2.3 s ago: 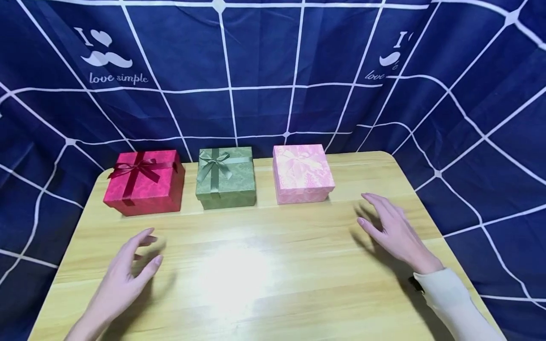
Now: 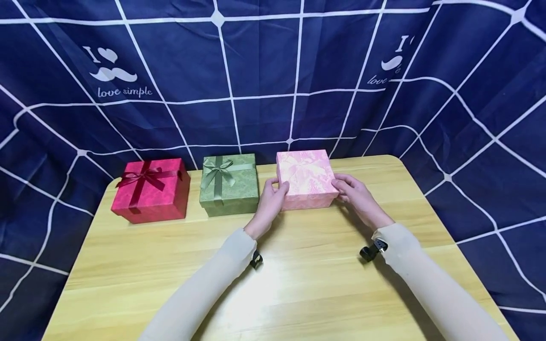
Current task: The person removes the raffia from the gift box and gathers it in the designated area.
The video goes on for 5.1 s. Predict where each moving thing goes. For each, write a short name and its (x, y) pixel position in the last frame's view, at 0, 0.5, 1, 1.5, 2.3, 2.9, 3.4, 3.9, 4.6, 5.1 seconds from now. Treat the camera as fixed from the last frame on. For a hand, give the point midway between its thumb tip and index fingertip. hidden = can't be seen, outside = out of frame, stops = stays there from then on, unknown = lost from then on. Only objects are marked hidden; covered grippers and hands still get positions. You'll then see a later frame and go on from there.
pink gift box lid: (306, 173) (306, 172) (308, 172) (307, 172) (311, 164) (328, 162) (332, 194) (321, 209) (317, 226) (315, 234)
left hand: (292, 181) (294, 182) (294, 181) (293, 180) (296, 175) (297, 174) (294, 186) (293, 194) (297, 219) (295, 228)
right hand: (342, 179) (341, 179) (341, 182) (341, 182) (347, 174) (361, 173) (363, 189) (361, 197) (355, 218) (350, 227)

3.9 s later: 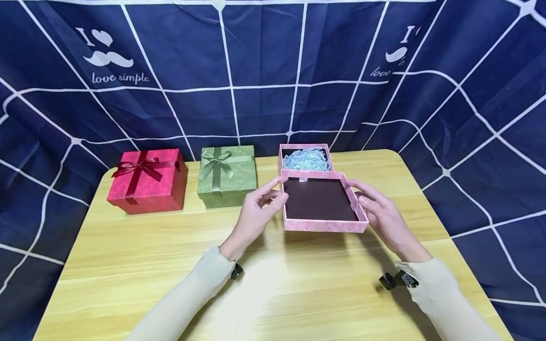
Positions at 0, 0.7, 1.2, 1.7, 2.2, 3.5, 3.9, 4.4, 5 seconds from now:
pink gift box lid: (321, 202) (317, 219) (313, 228) (314, 230) stops
light blue raffia bunch: (305, 161) (305, 161) (305, 161) (305, 161) (305, 161) (305, 161) (305, 168) (300, 167) (296, 168)
left hand: (293, 187) (296, 212) (294, 222) (296, 226) (298, 226) (303, 171) (305, 168) stops
right hand: (361, 191) (354, 212) (349, 221) (349, 227) (347, 229) (330, 164) (313, 162) (304, 164) (300, 173)

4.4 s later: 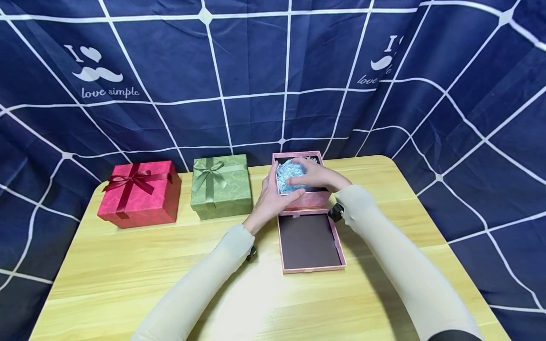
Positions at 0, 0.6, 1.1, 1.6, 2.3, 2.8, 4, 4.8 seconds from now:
light blue raffia bunch: (292, 175) (288, 177) (288, 178) (291, 176) (304, 166) (316, 154) (373, 151) (362, 177)
right hand: (298, 172) (294, 181) (296, 187) (298, 181) (316, 162) (332, 144) (389, 140) (373, 168)

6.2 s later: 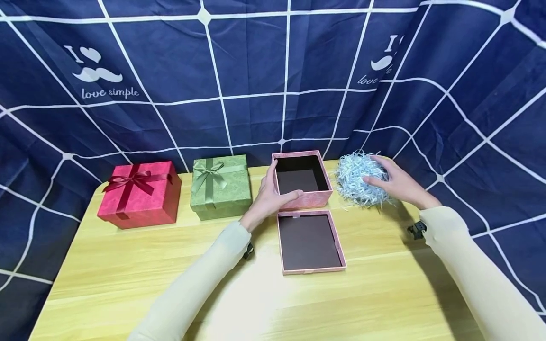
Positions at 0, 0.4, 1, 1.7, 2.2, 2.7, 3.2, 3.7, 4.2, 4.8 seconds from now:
left hand: (297, 175) (293, 176) (291, 180) (279, 201) (243, 213) (199, 204) (192, 191) (197, 182) (203, 176) (203, 176)
right hand: (378, 168) (381, 165) (388, 164) (389, 167) (361, 169) (321, 171) (284, 179) (255, 179) (250, 173) (249, 173)

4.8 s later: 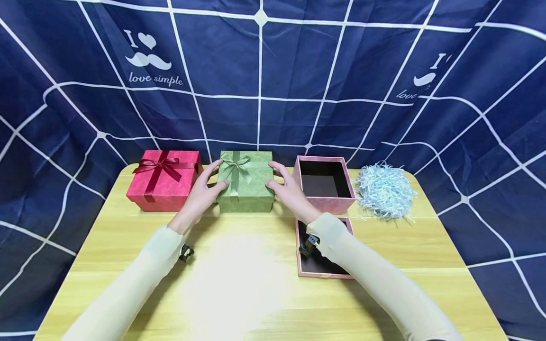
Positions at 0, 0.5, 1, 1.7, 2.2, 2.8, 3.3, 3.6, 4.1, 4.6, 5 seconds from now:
green gift box lid with bow: (246, 175) (246, 175) (246, 172) (246, 169) (246, 162) (245, 163) (246, 167) (248, 174) (247, 198) (247, 210) (246, 216)
left hand: (231, 170) (232, 168) (231, 166) (228, 162) (223, 155) (221, 167) (225, 181) (225, 188) (221, 195) (221, 205) (218, 209)
right hand: (275, 172) (275, 171) (276, 171) (278, 167) (282, 159) (287, 169) (289, 174) (289, 185) (289, 191) (294, 197) (288, 206)

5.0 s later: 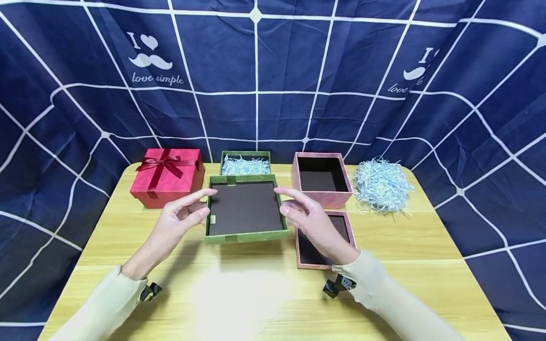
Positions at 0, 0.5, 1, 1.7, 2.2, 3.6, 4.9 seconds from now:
green gift box lid with bow: (246, 208) (245, 221) (246, 235) (246, 239) stops
left hand: (219, 202) (223, 218) (228, 232) (230, 238) (230, 239) (233, 176) (241, 169)
right hand: (286, 199) (282, 217) (281, 233) (280, 240) (280, 244) (267, 177) (243, 169)

